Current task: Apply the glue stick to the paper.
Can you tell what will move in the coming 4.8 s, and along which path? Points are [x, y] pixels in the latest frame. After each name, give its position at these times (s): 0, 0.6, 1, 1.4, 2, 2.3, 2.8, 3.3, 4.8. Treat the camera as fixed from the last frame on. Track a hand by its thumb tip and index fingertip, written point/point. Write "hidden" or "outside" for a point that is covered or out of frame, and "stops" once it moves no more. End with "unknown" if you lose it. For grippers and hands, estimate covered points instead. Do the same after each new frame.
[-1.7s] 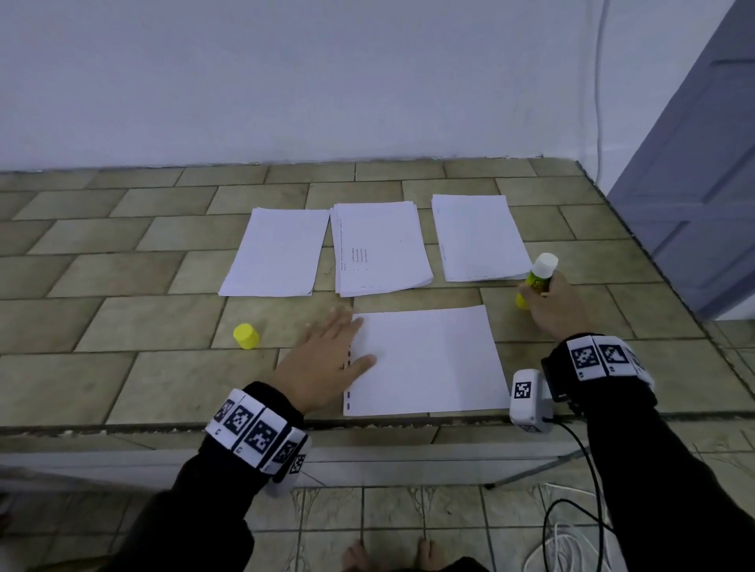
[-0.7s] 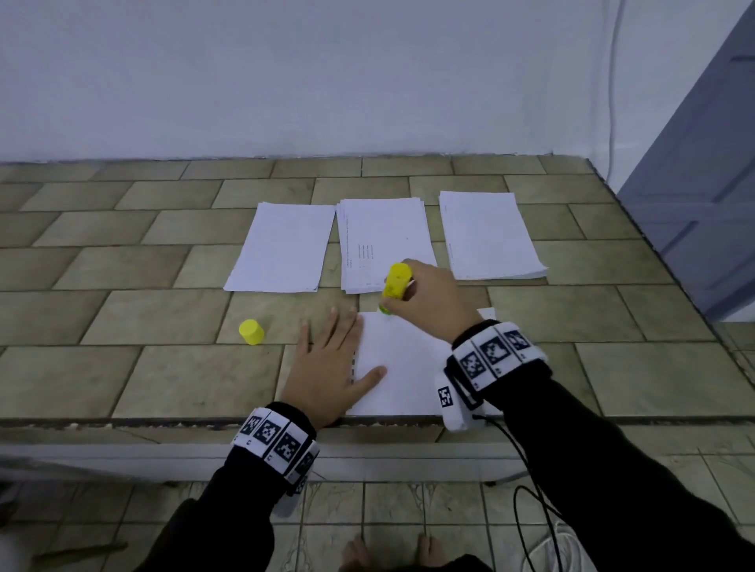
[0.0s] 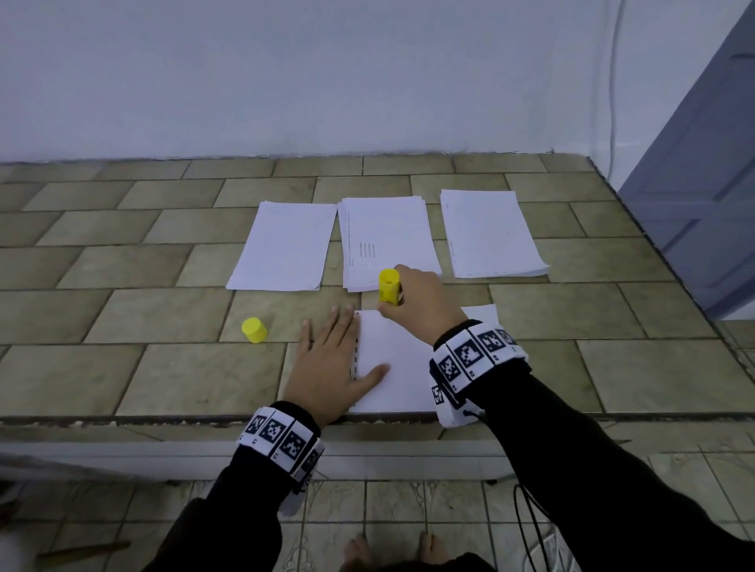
yellow glue stick: [389, 289] [505, 288] [397, 312] [376, 329] [507, 318] [429, 340] [383, 371] [474, 365] [368, 306]
left hand: [386, 362]/[356, 311] [387, 370]/[355, 310] [392, 373]/[359, 311] [392, 373]/[363, 312] [372, 355]/[359, 312] [361, 348]/[362, 312] [359, 351]/[360, 316] [352, 346]/[356, 313] [351, 346]/[356, 317]
right hand: [384, 298]/[396, 290] [495, 297]/[507, 294] [386, 330]/[399, 330] [369, 343]/[380, 335] [499, 320]/[507, 330] [425, 349]/[428, 343] [375, 388]/[379, 376] [461, 384]/[458, 374] [364, 322]/[371, 312]

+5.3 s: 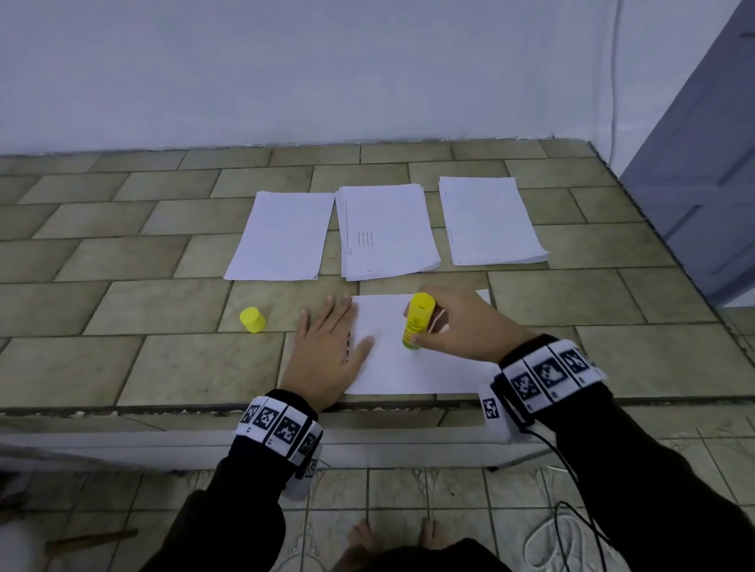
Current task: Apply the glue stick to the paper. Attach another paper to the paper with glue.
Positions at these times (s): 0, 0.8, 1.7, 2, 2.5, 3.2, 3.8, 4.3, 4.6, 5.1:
yellow glue stick: [418, 321] [430, 295] [499, 346] [502, 344] [489, 284] [525, 293] [563, 276] [573, 266] stops
left hand: [365, 337]/[355, 299] [387, 357]/[353, 300] [387, 356]/[360, 302] [387, 355]/[360, 302] [387, 356]/[360, 302] [388, 355]/[361, 301] [387, 356]/[359, 301] [385, 356]/[357, 302] [382, 354]/[353, 301] [376, 350]/[355, 296]
right hand: [408, 335]/[413, 322] [421, 314]/[425, 305] [481, 361]/[475, 343] [482, 361]/[473, 343] [475, 303]/[475, 290] [522, 302]/[522, 289] [541, 291]/[563, 270] [474, 263]/[475, 259] [462, 256]/[492, 242] [482, 242]/[491, 244]

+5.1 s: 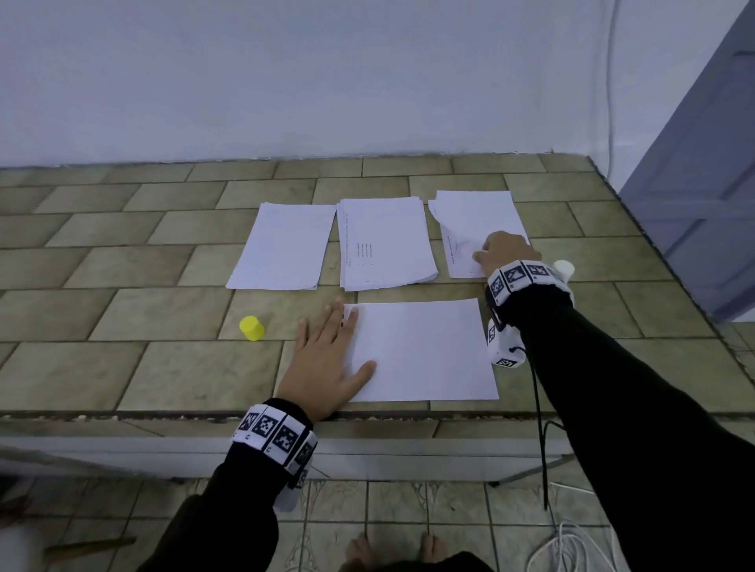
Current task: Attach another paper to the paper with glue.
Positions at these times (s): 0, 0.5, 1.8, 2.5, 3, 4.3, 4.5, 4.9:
white paper sheet with small print: [480, 224] [409, 214] [413, 270] [417, 345] stops
left hand: [371, 359]/[352, 306] [332, 310]/[331, 290] [357, 290]/[363, 259] [361, 343]/[365, 338] [360, 346]/[364, 338] [356, 347]/[359, 339] [357, 348]/[359, 340] [364, 343]/[358, 311]
right hand: [479, 254]/[488, 256] [443, 255]/[441, 249] [474, 295]/[479, 276] [469, 358]/[472, 336] [471, 367]/[471, 341] [474, 377]/[470, 344] [475, 378]/[470, 345] [474, 374]/[468, 338]

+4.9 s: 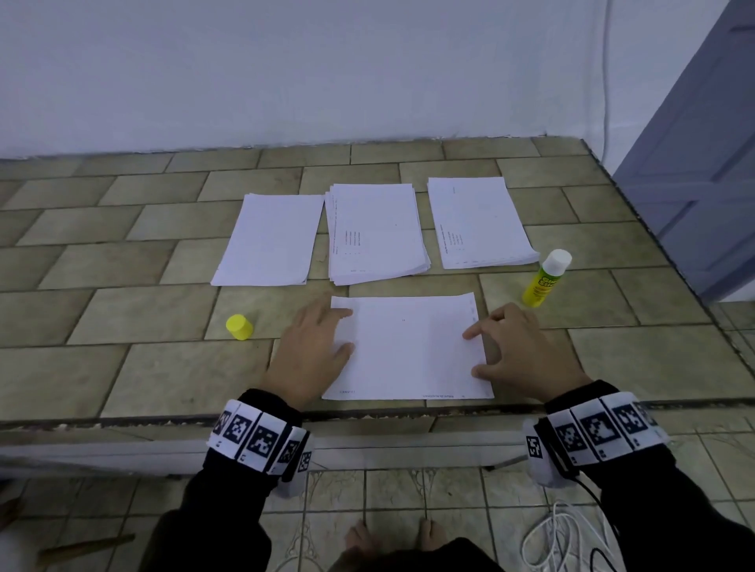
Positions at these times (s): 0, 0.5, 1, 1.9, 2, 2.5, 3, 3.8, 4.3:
left hand: [357, 339]/[349, 306] [386, 355]/[360, 314] [377, 341]/[363, 312] [373, 346]/[358, 307] stops
right hand: [470, 368]/[463, 331] [473, 358]/[464, 330] [376, 347]/[378, 308] [448, 326]/[462, 289] [418, 331]/[437, 294] [436, 341]/[447, 304] [370, 364]/[378, 335] [370, 368]/[381, 341] [440, 335]/[454, 297]

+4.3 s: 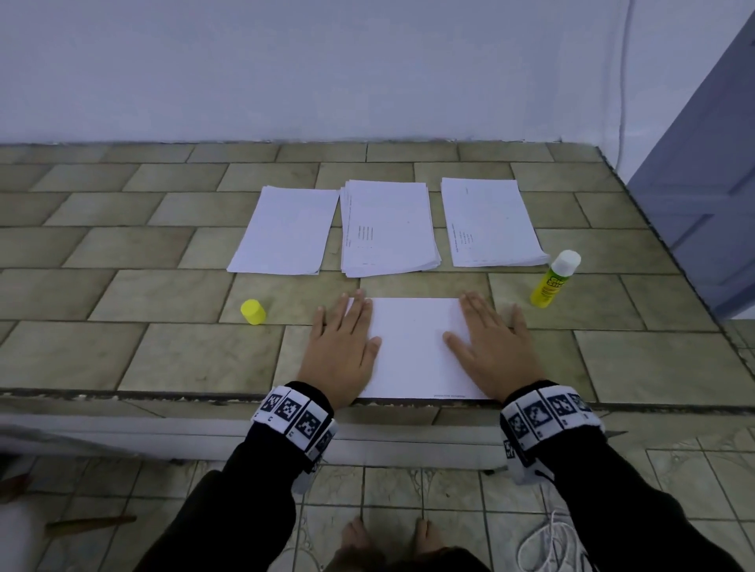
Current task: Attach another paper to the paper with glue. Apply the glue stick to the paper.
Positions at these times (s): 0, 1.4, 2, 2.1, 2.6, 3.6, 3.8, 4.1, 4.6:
white paper sheet with small print: [419, 348] [423, 247] [387, 223] stops
white paper sheet with dashed edge: [287, 230] [287, 230] [287, 230] [287, 230] [287, 230] [288, 227] [290, 223] [279, 188] [452, 298]
left hand: [376, 336]/[367, 301] [389, 336]/[355, 290] [388, 335]/[362, 297] [388, 335]/[364, 295] [385, 334]/[370, 306] [300, 255]/[284, 253] [290, 230]/[277, 247] [268, 184]/[257, 227] [404, 342]/[409, 319]
right hand: [447, 329]/[463, 294] [497, 223]/[489, 209] [432, 241]/[426, 236] [430, 244]/[424, 236] [435, 228]/[438, 207] [533, 273]/[549, 268] [532, 271]/[547, 267] [532, 271]/[546, 264] [535, 284]/[545, 269]

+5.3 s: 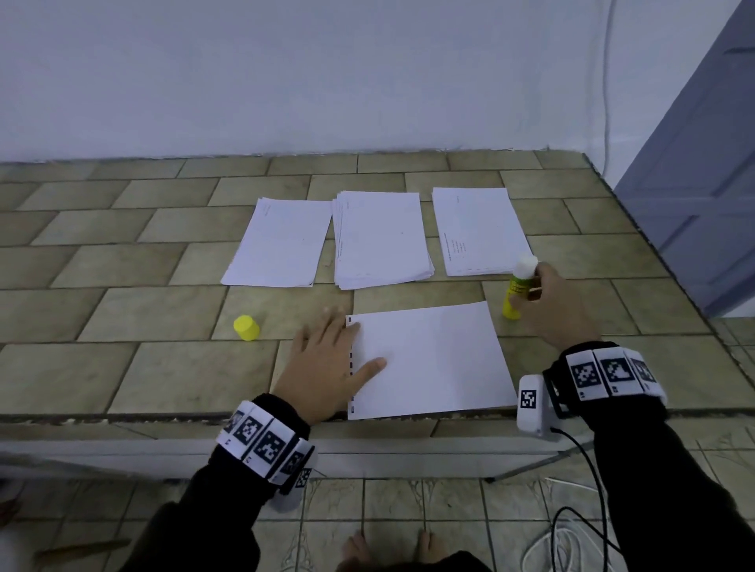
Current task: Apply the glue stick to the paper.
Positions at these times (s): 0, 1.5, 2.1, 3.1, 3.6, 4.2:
yellow glue stick: [519, 288] [378, 284] [487, 280] [402, 319] [483, 315] [344, 371]
left hand: [383, 357]/[359, 319] [370, 358]/[341, 307] [369, 359]/[344, 309] [373, 366]/[344, 309] [345, 343]/[346, 310] [343, 356]/[345, 316]
right hand: [511, 294]/[519, 274] [374, 294]/[382, 282] [475, 286]/[490, 276] [400, 330]/[406, 325] [474, 319]/[482, 317] [342, 386]/[339, 365]

